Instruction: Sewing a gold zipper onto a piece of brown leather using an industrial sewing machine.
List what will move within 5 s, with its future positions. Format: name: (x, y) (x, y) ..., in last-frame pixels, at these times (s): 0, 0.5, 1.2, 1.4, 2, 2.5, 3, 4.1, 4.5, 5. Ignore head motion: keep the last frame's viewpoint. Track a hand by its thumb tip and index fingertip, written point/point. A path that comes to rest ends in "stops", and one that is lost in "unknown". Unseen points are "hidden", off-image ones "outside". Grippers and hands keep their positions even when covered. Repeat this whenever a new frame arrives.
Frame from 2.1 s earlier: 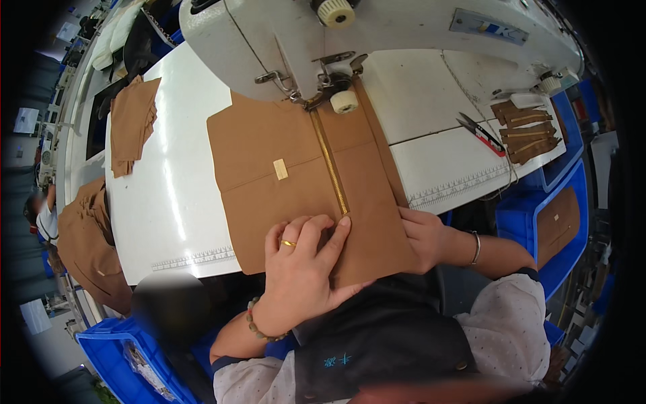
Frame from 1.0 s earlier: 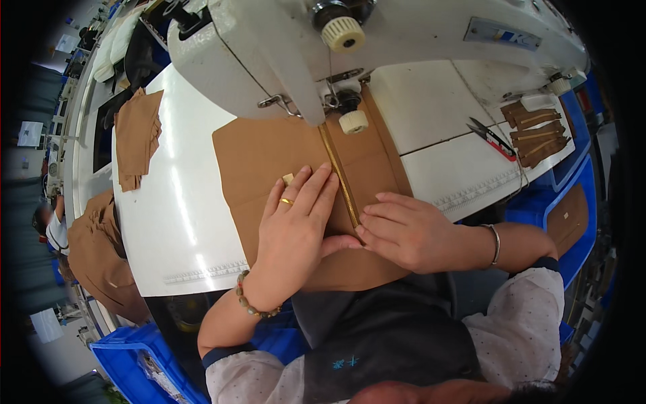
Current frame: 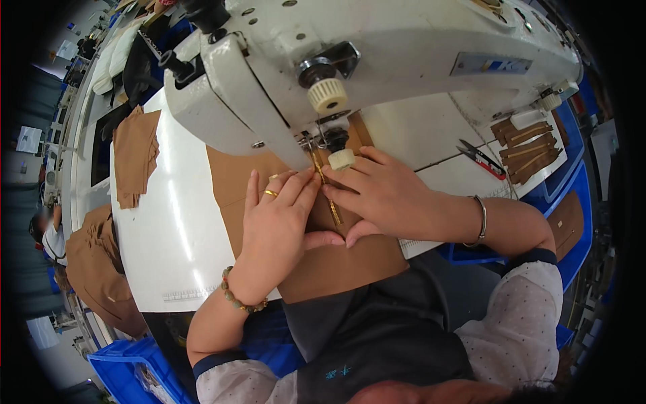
brown leather panel with gold zipper: (306, 197) (303, 188) (302, 183) (301, 182) (299, 171) (295, 164) (289, 147) stops
left hand: (336, 240)/(313, 178) (332, 228)/(310, 169) (332, 223)/(309, 171) (332, 225)/(310, 175) (324, 207)/(306, 168) (330, 225)/(320, 188) (322, 199)/(309, 162) (325, 203)/(308, 169) (323, 198)/(306, 167) (326, 197)/(308, 160)
right hand: (355, 245)/(332, 191) (347, 223)/(332, 176) (348, 219)/(335, 174) (349, 229)/(329, 184) (343, 211)/(333, 174) (351, 224)/(334, 194) (341, 200)/(334, 168) (340, 189)/(328, 160) stops

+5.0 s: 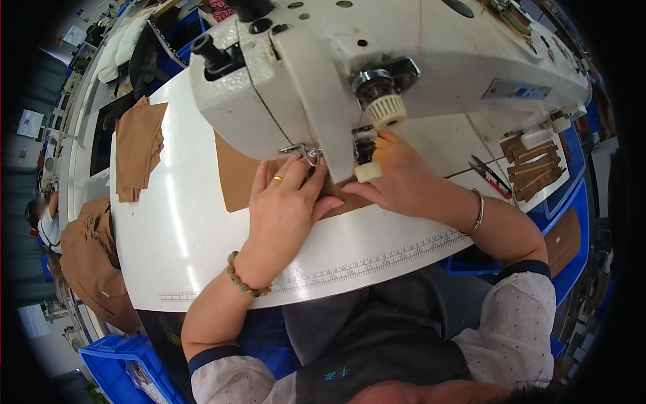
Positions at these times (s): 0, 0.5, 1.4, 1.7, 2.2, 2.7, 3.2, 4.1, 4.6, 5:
brown leather panel with gold zipper: (301, 154) (287, 156) (289, 156) (295, 157) (297, 161) (370, 148) (373, 153) (379, 146) (392, 148) (365, 144)
sewing machine handwheel: hidden hidden (587, 93) (585, 91) (586, 91) (580, 80) (584, 93) (589, 87) stops
left hand: (336, 204)/(320, 165) (341, 200)/(323, 162) (342, 200)/(322, 164) (340, 200)/(321, 163) (361, 203)/(347, 163) (348, 224)/(331, 192) (336, 211)/(335, 187) (351, 173)/(362, 151) (349, 192)/(371, 159) (327, 193)/(337, 169)

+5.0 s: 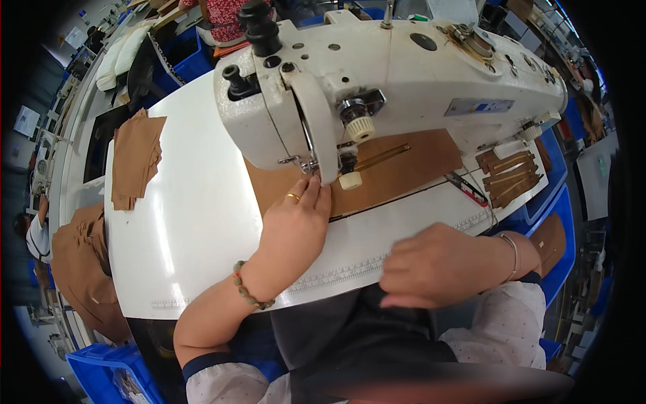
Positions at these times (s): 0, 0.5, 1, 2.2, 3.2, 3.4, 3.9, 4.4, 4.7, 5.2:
brown leather panel with gold zipper: (348, 162) (347, 163) (345, 168) (338, 166) stops
left hand: (314, 206)/(323, 183) (296, 197)/(300, 192) (290, 252)/(285, 226) (304, 149)/(298, 122) (315, 211)/(310, 179) (320, 215)/(312, 180) (322, 216)/(313, 182) (326, 206)/(314, 176) stops
right hand: (402, 293)/(402, 273) (356, 199)/(353, 180) (345, 203)/(343, 193) (349, 199)/(337, 182) (389, 220)/(381, 171) (570, 84)/(561, 81) (571, 89)/(562, 83) (573, 99)/(563, 92) (573, 103)/(564, 94) (569, 105)/(561, 97)

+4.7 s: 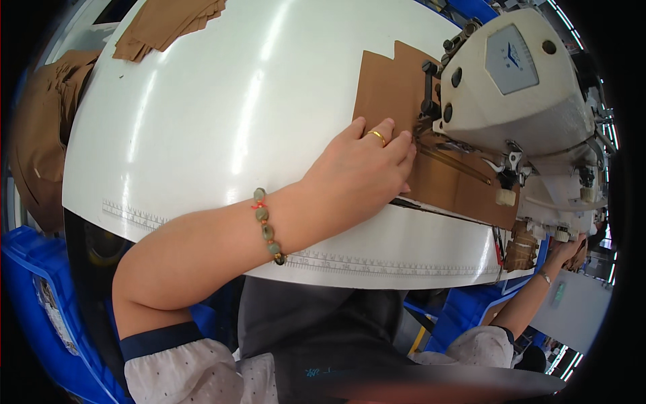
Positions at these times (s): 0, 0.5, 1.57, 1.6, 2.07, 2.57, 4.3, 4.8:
brown leather panel with gold zipper: (434, 151) (434, 153) (438, 161) (439, 161) (442, 161) (446, 159) (449, 159) (443, 161)
sewing machine handwheel: (581, 228) (578, 229) (596, 234) (596, 234) hidden hidden (580, 218) (583, 221)
left hand: (401, 182)/(406, 146) (405, 182)/(408, 145) (377, 179)/(394, 146) (376, 178)/(393, 146) (378, 182)/(385, 154) (379, 178)/(385, 151) (388, 173)/(399, 146) (384, 175)/(388, 150)
right hand: (582, 234)/(579, 221) (579, 232)/(577, 222) (480, 218)/(486, 208) (464, 213)/(471, 200) (401, 192)/(412, 162) (401, 187)/(414, 157) (591, 217)/(587, 210) unknown

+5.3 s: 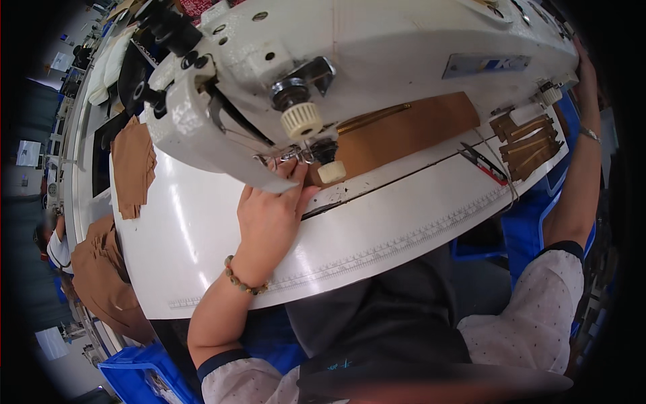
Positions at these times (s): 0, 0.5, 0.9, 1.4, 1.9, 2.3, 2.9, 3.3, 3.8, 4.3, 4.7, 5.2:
brown leather panel with gold zipper: (358, 136) (360, 134) (370, 143) (364, 207) (361, 203) (361, 204) (367, 213) (375, 202) (379, 197) (375, 206) (366, 210) (363, 211)
left hand: (312, 188)/(298, 176) (305, 188)/(300, 161) (321, 217)/(318, 199) (332, 295)/(332, 287) (328, 282)/(328, 276) (338, 282)/(343, 273) (347, 291)/(355, 270) (355, 289)/(359, 266) (362, 287)/(360, 261) (354, 296)/(355, 275) (349, 303)/(361, 285) (304, 299)/(314, 296)

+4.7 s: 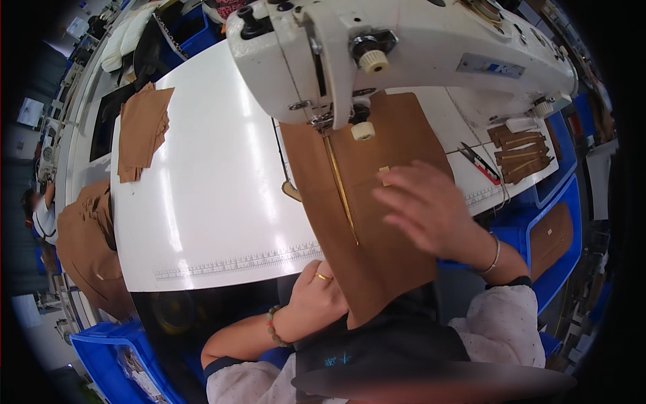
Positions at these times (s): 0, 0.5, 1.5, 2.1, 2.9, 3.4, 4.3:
left hand: (347, 285)/(361, 265) (303, 275)/(315, 271) (336, 214)/(317, 148) (336, 212)/(317, 157) (336, 211)/(323, 152) (336, 207)/(320, 152) (334, 201)/(315, 148)
right hand: (398, 211)/(392, 186) (360, 272)/(347, 231) (357, 213)/(348, 166) (356, 214)/(354, 172) (358, 212)/(343, 165) (356, 210)/(349, 166) (351, 205)/(342, 158)

